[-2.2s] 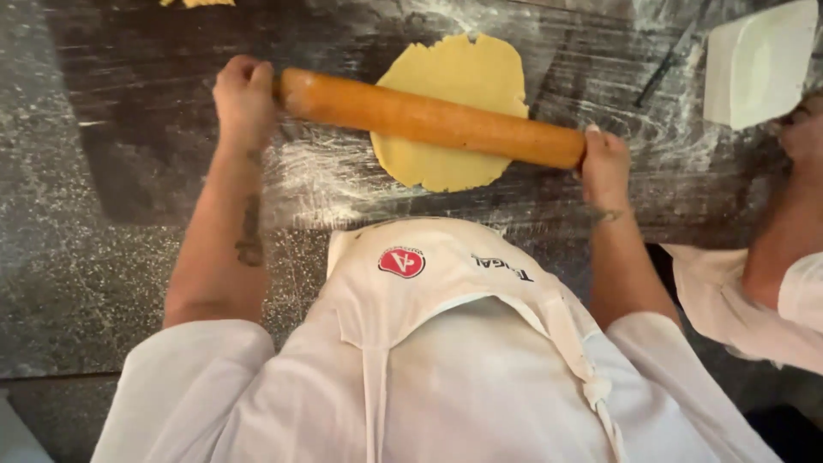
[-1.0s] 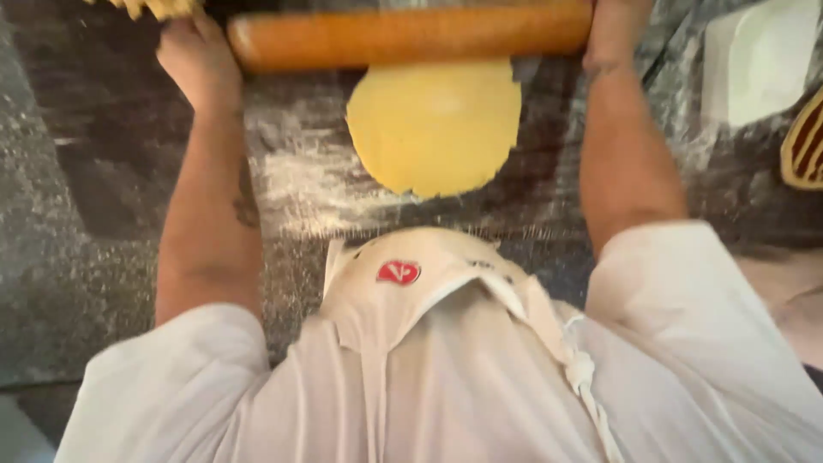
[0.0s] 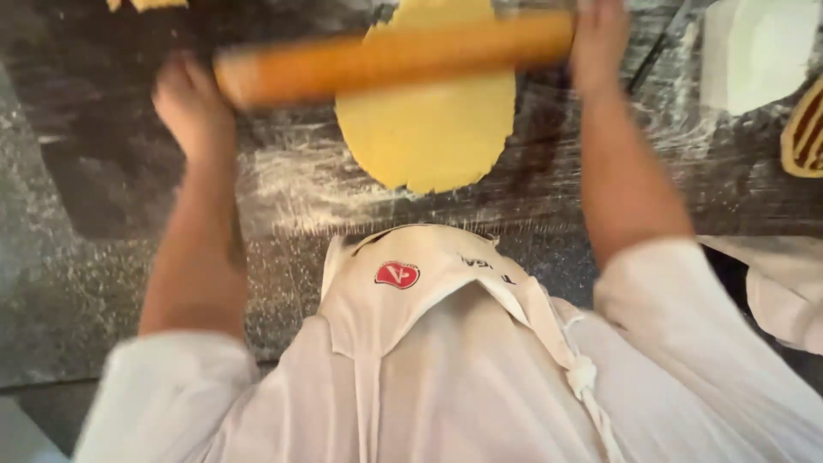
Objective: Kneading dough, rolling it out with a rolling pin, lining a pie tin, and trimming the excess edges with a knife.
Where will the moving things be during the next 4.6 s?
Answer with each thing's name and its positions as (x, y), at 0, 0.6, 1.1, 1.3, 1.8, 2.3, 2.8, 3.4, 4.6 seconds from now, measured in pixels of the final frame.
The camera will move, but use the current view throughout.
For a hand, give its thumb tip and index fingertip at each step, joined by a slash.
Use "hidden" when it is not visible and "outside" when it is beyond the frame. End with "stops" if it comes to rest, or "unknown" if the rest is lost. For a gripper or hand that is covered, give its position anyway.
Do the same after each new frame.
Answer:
wooden rolling pin: (396, 58) (482, 133) (594, 154) (595, 141) (466, 100) (424, 106) (433, 33) (421, 135) (421, 185)
yellow dough sheet: (427, 95) (427, 95) (430, 112) (408, 115) (426, 121) (435, 100) stops
left hand: (185, 61)/(202, 77) (353, 15)/(358, 17) (427, 69)/(434, 23) (368, 80)/(369, 48) (344, 120)/(349, 126) (229, 42)/(240, 74) outside/(223, 5) (241, 90)/(241, 108) (249, 165)/(251, 192)

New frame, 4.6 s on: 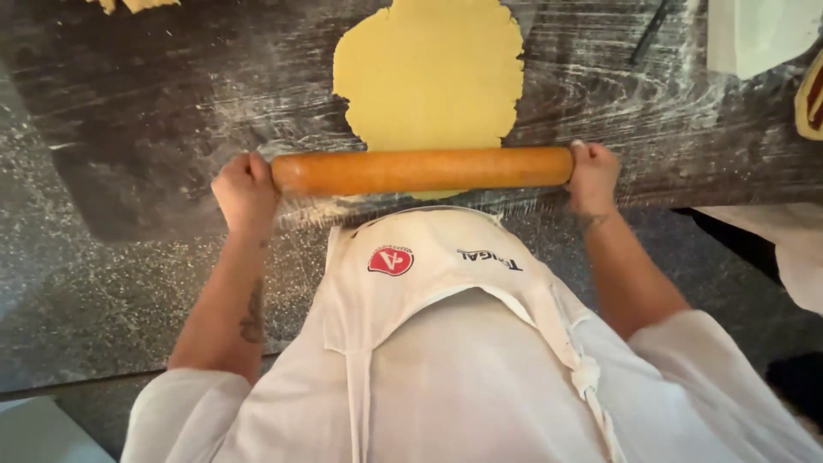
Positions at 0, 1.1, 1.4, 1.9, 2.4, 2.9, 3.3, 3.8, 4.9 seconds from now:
wooden rolling pin: (422, 170) (421, 168) (422, 70) outside (428, 176) (613, 98) (605, 109) (549, 84) (438, 43)
yellow dough sheet: (430, 90) (430, 90) (430, 90) (430, 90) (430, 90) (425, 80) (402, 93) (436, 94) (446, 72)
left hand: (250, 161)/(255, 188) (247, 148)/(254, 164) (221, 65)/(227, 90) outside/(188, 5) (250, 153)/(261, 173) outside (358, 35)/(351, 28) (356, 110)/(360, 102) outside
right hand: (578, 145)/(576, 168) (579, 120)/(579, 132) (599, 38)/(595, 51) (602, 6)/(596, 26) (550, 149)/(554, 144) (582, 120)/(625, 87) (582, 132)/(621, 102) (533, 117)/(562, 66) (619, 34)/(610, 57)

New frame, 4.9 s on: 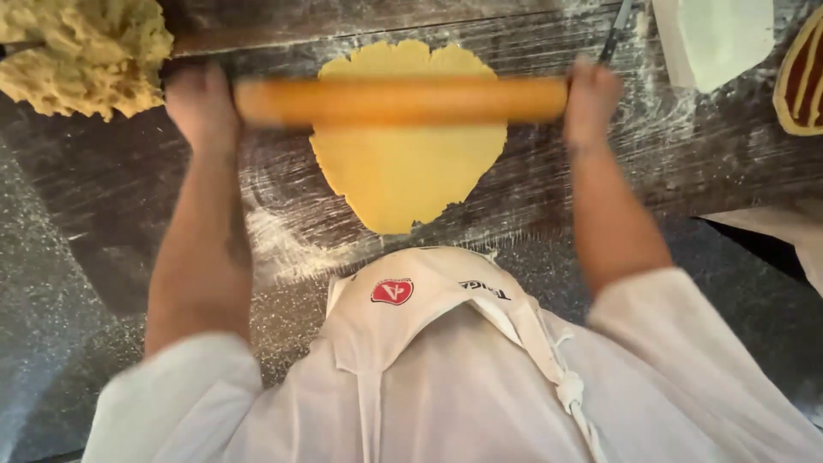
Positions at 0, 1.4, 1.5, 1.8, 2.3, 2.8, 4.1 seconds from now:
wooden rolling pin: (401, 102) (396, 62) (395, 77) (394, 67) (397, 97) (402, 192) (582, 151)
left hand: (219, 67)/(219, 78) (196, 37)/(200, 67) (198, 67)/(201, 103) (205, 99)/(211, 126) (209, 99)/(215, 115) (237, 190)/(243, 203) (363, 170)/(340, 126)
right hand: (574, 69)/(571, 89) (583, 43)/(571, 62) (584, 43)/(571, 62) (585, 35)/(575, 51) (573, 70)/(573, 76) (562, 150)/(562, 161) (504, 156)/(520, 133)

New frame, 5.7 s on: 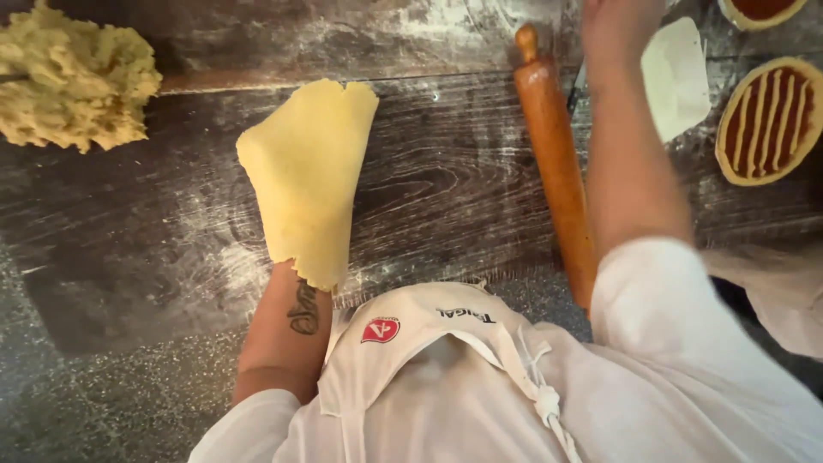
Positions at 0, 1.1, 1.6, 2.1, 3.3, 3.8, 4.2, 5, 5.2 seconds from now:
yellow dough sheet: (309, 174) (271, 174) (256, 186) (396, 163) (400, 163) (410, 170) (420, 175) stops
round foil pie tin: hidden (427, 158) (401, 158) hidden hidden hidden hidden hidden hidden
left hand: (346, 113)/(355, 83) (269, 207)/(267, 208) (282, 139)/(311, 149) (442, 174)/(434, 134) (322, 192)/(321, 181) (323, 182)/(324, 180) (348, 213)/(337, 207) (351, 197)/(344, 190) (352, 210)/(351, 203)
right hand: (559, 21)/(569, 32) (438, 156)/(447, 123) (463, 174)/(464, 171) (467, 156)/(432, 146) (458, 133)/(466, 104) (460, 253)/(454, 260) (490, 218)/(483, 220) (452, 238)/(462, 235) (443, 240)/(456, 242)

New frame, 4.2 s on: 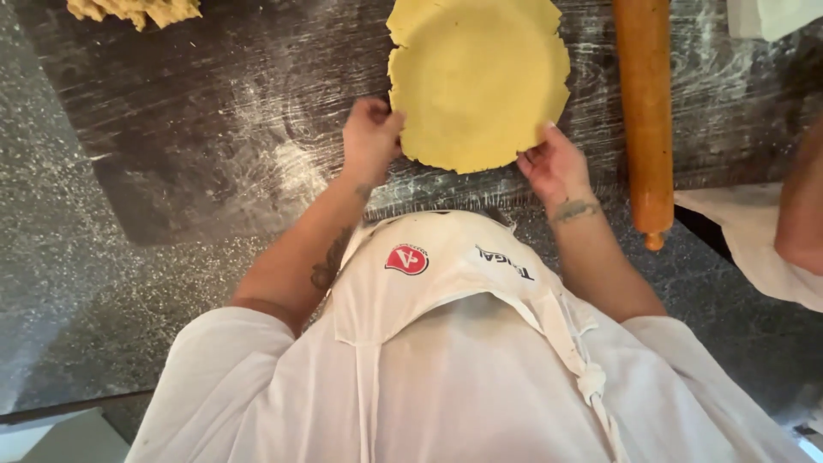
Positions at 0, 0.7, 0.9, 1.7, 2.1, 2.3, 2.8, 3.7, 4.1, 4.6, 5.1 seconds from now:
yellow dough sheet: (477, 75) (477, 76) (476, 74) (475, 68) (470, 60) (456, 61) (451, 71) (465, 82) (467, 75) (450, 89) (456, 73)
left hand: (398, 112)/(385, 108) (402, 93)/(393, 87) (403, 108)/(401, 102) (393, 18)/(376, 10) outside outside outside outside outside outside outside
right hand: (551, 125)/(542, 129) (508, 145)/(517, 146) (496, 149)/(509, 153) (403, 98)/(412, 37) (400, 108)/(401, 50) (397, 106)/(401, 51) (408, 105)/(409, 52) (427, 91)/(432, 40) (431, 82)/(443, 25) (407, 100)/(392, 51) (403, 85)/(403, 27)

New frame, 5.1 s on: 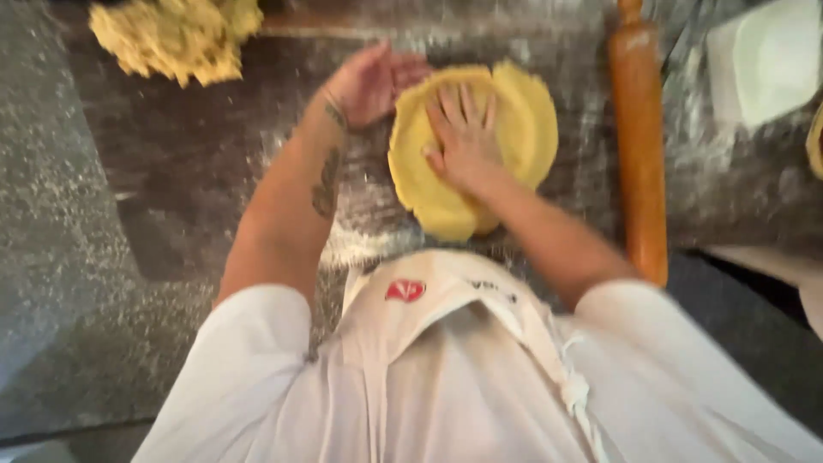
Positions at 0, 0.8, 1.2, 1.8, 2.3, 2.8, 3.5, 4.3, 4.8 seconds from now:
yellow dough sheet: (472, 148) (475, 131) (479, 126) (480, 135) (436, 131) (420, 133) (415, 143) stops
black-handled knife: (673, 51) (673, 51) (673, 51) (677, 56) (683, 162) (543, 251) (416, 247) (409, 238) (416, 228)
left hand: (386, 51)/(427, 67) (362, 74)/(403, 75) (358, 90)/(397, 82) (415, 181)/(414, 173) (352, 139)/(359, 140) (354, 174)/(363, 172) (391, 204)/(398, 201) (405, 209)/(410, 215) (406, 203)/(405, 217)
right hand: (423, 155)/(426, 106) (429, 146)/(438, 96) (434, 155)/(459, 96) (663, 64)/(671, 71) (691, 145)/(690, 130) (553, 237)/(543, 233) (435, 225)/(428, 218) (431, 226)/(426, 217) (435, 218)/(430, 210)

